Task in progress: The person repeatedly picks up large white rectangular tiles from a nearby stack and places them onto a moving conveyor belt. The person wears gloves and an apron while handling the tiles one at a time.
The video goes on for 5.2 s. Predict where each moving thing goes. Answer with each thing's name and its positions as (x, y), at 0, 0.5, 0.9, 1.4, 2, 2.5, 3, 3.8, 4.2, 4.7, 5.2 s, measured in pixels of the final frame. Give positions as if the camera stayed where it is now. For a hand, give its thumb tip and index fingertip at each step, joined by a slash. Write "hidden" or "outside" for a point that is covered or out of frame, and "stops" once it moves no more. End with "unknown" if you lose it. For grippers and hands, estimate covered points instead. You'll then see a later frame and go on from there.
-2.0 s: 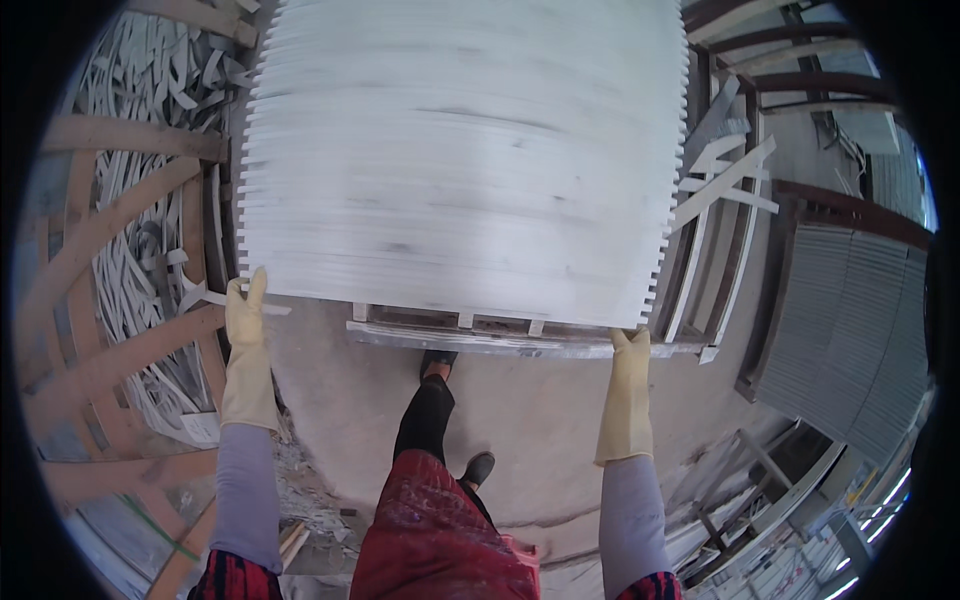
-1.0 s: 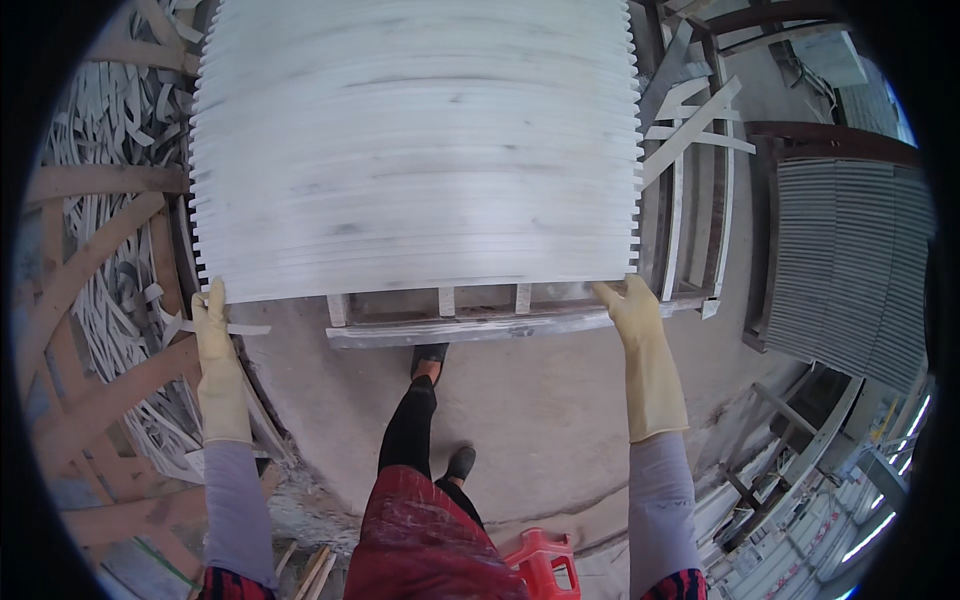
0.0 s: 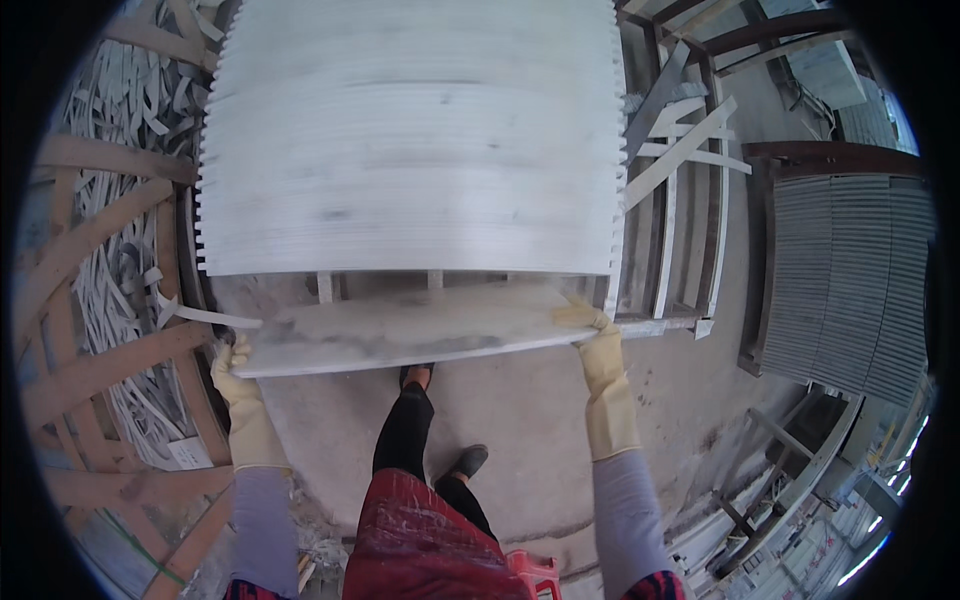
white marble tile: (417, 330) (466, 478) (612, 581) (681, 590) (720, 581) (731, 579) (745, 571) (758, 560) (759, 552) (755, 546) (752, 541)
left hand: (227, 348)/(233, 348) (238, 429)/(238, 439) (485, 552)/(479, 556) (762, 472)/(755, 481) (788, 495)/(788, 495) (785, 512)/(784, 511) (787, 511)/(786, 510) (788, 520)/(787, 520) (792, 511)/(789, 508) (795, 510)/(792, 505) (763, 514)/(751, 510)
right hand: (562, 329)/(565, 317) (619, 502)/(621, 513) outside outside outside outside outside (734, 582)/(738, 579) (738, 572)/(743, 566) (736, 559)/(741, 552) (734, 568)/(734, 567)

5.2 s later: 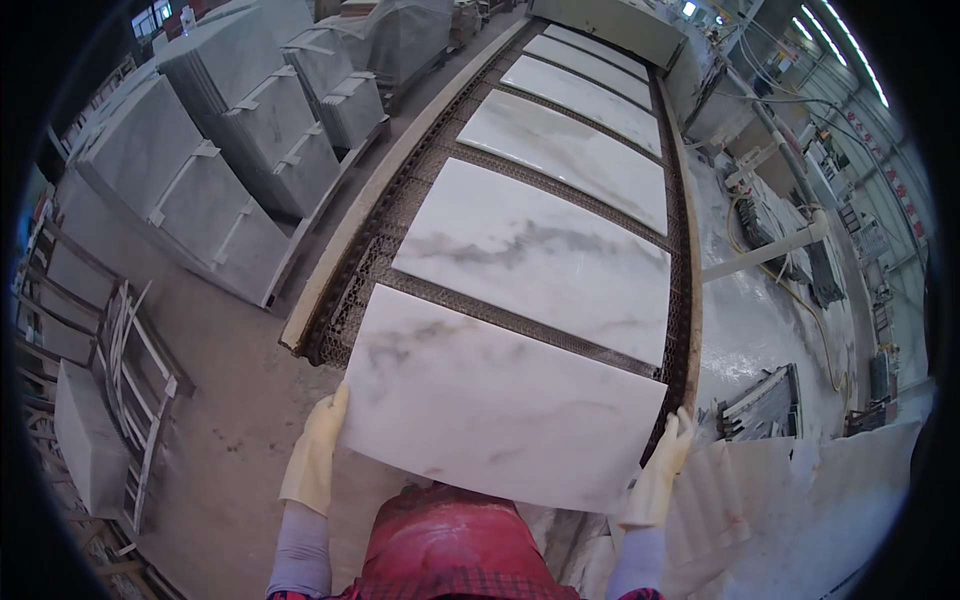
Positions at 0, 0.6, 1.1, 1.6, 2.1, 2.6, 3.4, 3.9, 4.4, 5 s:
left hand: (343, 386)/(344, 403) (343, 374)/(339, 392) (334, 382)/(333, 398) (334, 375)/(332, 390) (344, 372)/(341, 391) (327, 388)/(348, 398) (353, 498)/(350, 508) (315, 544)/(328, 545) outside outside
right hand: (676, 418)/(681, 411) (637, 463)/(624, 468) (630, 472)/(617, 474) (629, 466)/(619, 473) (633, 463)/(626, 469) (635, 490)/(615, 482) (531, 494)/(522, 497) (514, 511)/(507, 510) (364, 496)/(372, 496) (253, 470)/(261, 474)

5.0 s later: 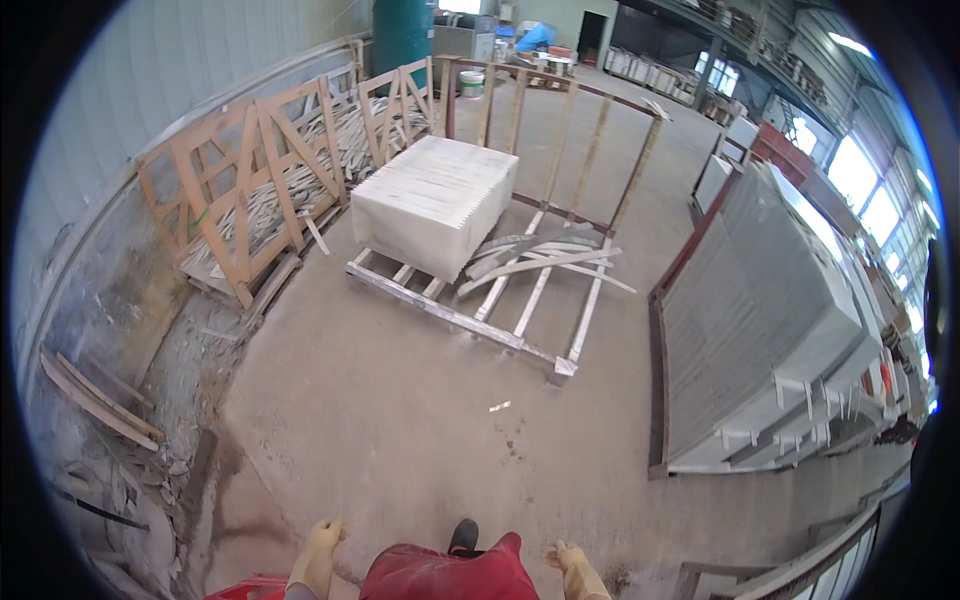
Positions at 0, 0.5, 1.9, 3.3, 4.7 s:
white marble tile: (405, 240) (405, 240) (405, 240) (355, 255) (441, 429)
left hand: (338, 520)/(344, 523) (305, 461)/(310, 466) (347, 214)/(342, 220) (303, 219)/(307, 222) (544, 298)/(539, 296)
right hand: (557, 541)/(549, 543) (514, 438)/(505, 445) (467, 231)/(469, 242) (430, 251)/(420, 254) (320, 579)/(322, 545)

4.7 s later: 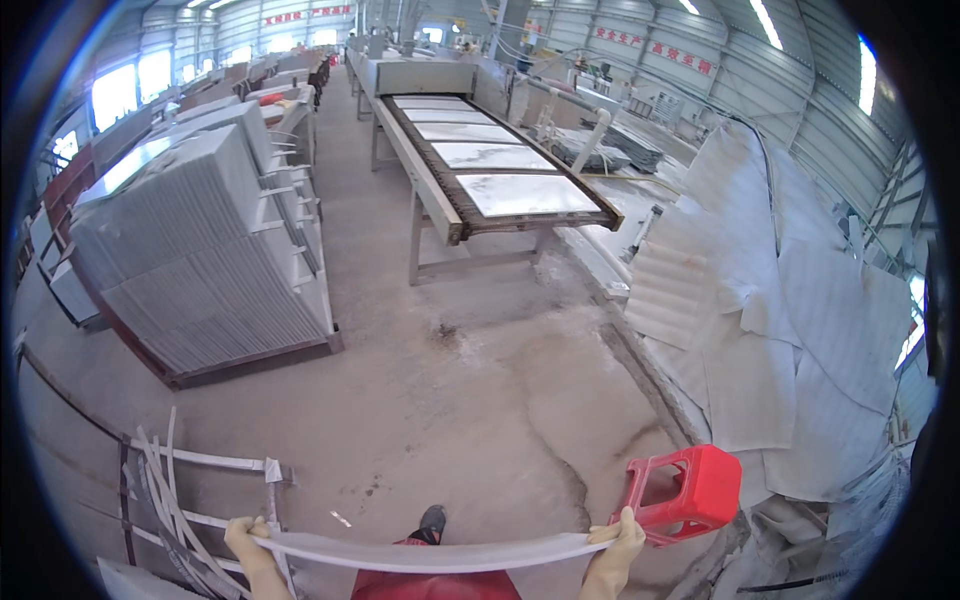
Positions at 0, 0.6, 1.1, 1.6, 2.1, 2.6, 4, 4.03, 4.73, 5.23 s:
white marble tile: (435, 553) (541, 394) (582, 314) (588, 264) (576, 235) (558, 226) (540, 248) (540, 249) (535, 247) (529, 269)
left hand: (245, 521)/(247, 526) (383, 356)/(385, 362) (449, 290)/(453, 294) (487, 251)/(490, 253) (486, 232)/(488, 234) (471, 228)/(472, 228) (478, 277)/(473, 295) (476, 281)/(472, 299) (480, 260)/(478, 282) unknown
right hand: (634, 510)/(612, 534) (695, 388)/(676, 404) (690, 305)/(680, 318) (670, 253)/(663, 263) (643, 216)/(640, 224) (613, 205)/(612, 211) (579, 203)/(581, 210) (581, 201)/(581, 208) (603, 241)/(597, 255) (604, 244)/(599, 259)

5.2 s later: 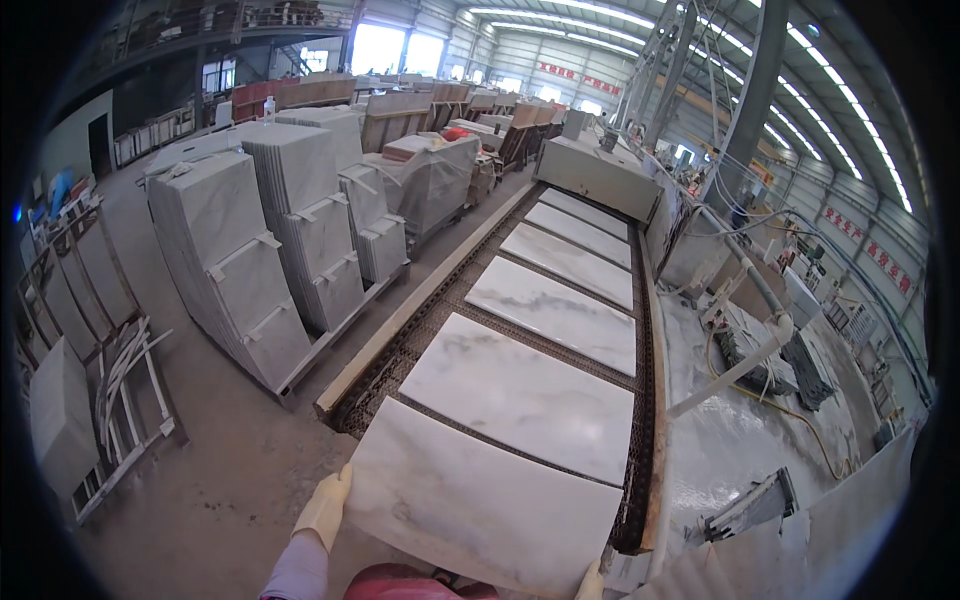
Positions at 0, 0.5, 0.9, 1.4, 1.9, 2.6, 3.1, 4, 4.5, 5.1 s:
right hand: (601, 550)/(585, 558) (600, 562)/(585, 568) (599, 566)/(587, 575) (597, 575)/(587, 584) (594, 572)/(584, 583) (602, 562)/(587, 572) (603, 558)/(590, 568) (598, 556)/(588, 570) (600, 553)/(590, 566) (609, 561)/(595, 564)

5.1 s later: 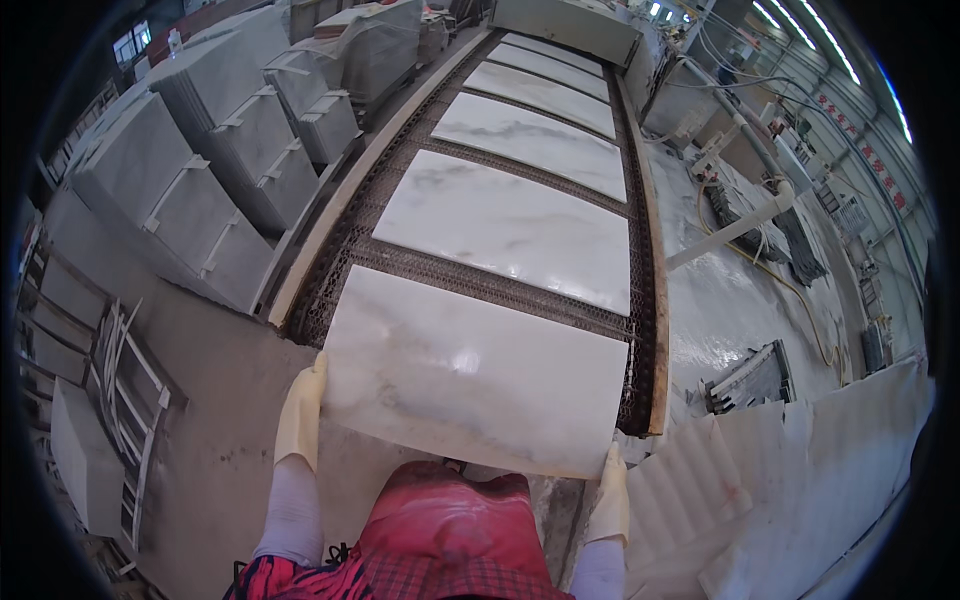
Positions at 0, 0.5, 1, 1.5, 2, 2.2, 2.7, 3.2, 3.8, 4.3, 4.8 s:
white marble tile: (475, 374) (472, 373) (475, 368) (466, 368) (457, 363) (463, 357) stops
left hand: (318, 354)/(316, 376) (315, 353)/(323, 368) (303, 367)/(316, 381) (302, 379)/(322, 388) (304, 377)/(325, 386) (297, 376)/(319, 383) (297, 433)/(318, 433) (303, 544)/(319, 534) outside outside outside
right hand: (615, 441)/(601, 444) (605, 484)/(585, 479) (584, 485)/(568, 485) (582, 492)/(566, 491) (578, 486)/(563, 486) (577, 478)/(563, 479) (561, 476)/(550, 479) (528, 479)/(521, 480) (508, 505)/(509, 506) (442, 544)/(444, 545) (377, 538)/(388, 537)

